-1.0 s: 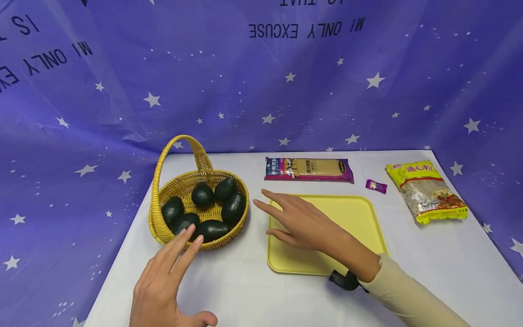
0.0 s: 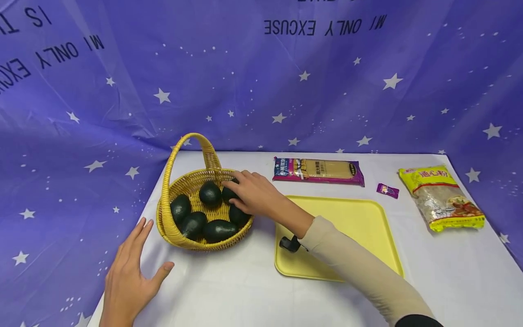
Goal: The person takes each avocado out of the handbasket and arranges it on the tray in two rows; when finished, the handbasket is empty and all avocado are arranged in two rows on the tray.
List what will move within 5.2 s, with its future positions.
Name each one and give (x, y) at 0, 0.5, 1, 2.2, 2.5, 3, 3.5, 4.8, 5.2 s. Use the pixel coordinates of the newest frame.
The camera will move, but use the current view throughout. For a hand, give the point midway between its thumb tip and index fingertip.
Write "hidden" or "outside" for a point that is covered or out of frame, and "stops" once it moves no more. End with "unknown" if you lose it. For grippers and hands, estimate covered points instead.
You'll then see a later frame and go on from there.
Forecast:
dark green avocado: (229, 193) (225, 193) (221, 192) (232, 189) (245, 186) (264, 192) (282, 200) (289, 210) (289, 212)
left hand: (162, 242) (165, 237) (170, 234) (170, 229) stops
right hand: (224, 193) (220, 195) (215, 196) (223, 189) (235, 187) (255, 193) (274, 203) (280, 215) (280, 216)

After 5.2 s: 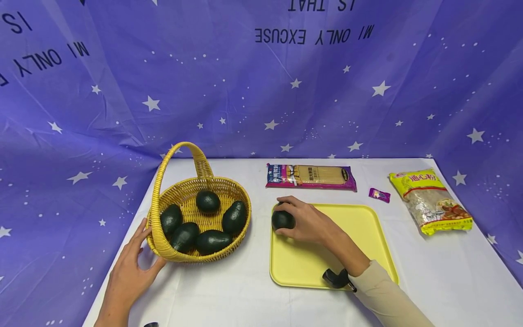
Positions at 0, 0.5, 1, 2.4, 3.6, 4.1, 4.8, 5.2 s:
right hand: (275, 223) (274, 223) (273, 223) (239, 219) (222, 222) (221, 222) (216, 222) (217, 223)

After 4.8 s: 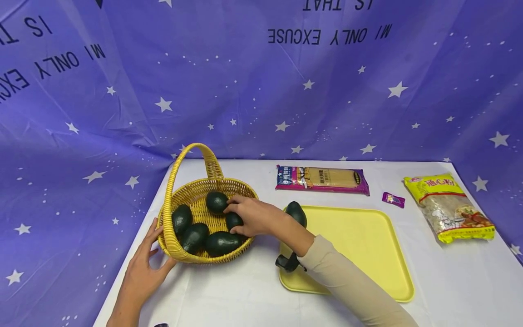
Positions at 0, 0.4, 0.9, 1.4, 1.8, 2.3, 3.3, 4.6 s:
dark green avocado: (235, 221) (235, 220) (236, 219) (239, 219) (245, 219) (248, 216) (276, 216) (303, 215)
right hand: (225, 224) (226, 224) (227, 221) (229, 222) (235, 222) (239, 220) (267, 220) (297, 221)

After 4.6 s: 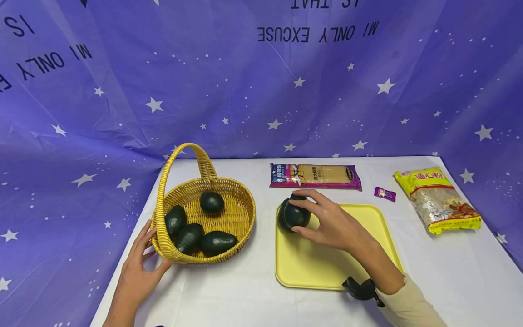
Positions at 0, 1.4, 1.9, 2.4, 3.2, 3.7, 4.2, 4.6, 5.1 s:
dark green avocado: (297, 212) (323, 217) (326, 219) (327, 216) (320, 214) (310, 211) stops
right hand: (291, 218) (318, 221) (322, 222) (322, 221) (320, 223) (320, 224) (317, 221) (309, 219) (293, 220)

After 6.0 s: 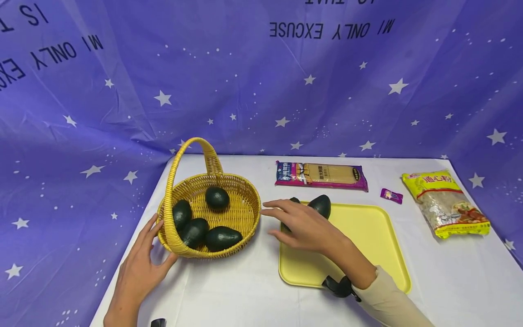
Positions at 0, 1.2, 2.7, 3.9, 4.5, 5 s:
dark green avocado: (223, 238) (223, 238) (219, 238) (221, 233) (225, 225) (234, 221)
right hand: (263, 224) (221, 237) (212, 240) (212, 235) (216, 228) (224, 221)

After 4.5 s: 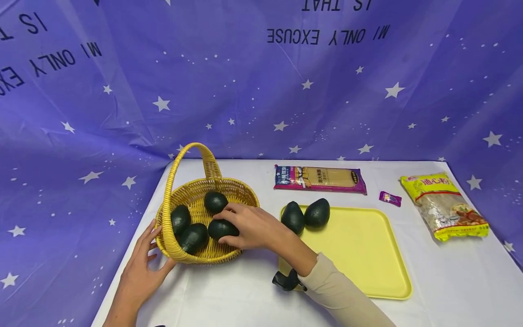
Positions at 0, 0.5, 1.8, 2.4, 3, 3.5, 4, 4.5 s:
dark green avocado: (224, 230) (233, 225) (264, 219) (281, 218) (302, 217) (321, 215) (342, 215) (349, 216)
right hand: (215, 233) (223, 226) (254, 221) (271, 220) (294, 219) (314, 216) (334, 214) (343, 215)

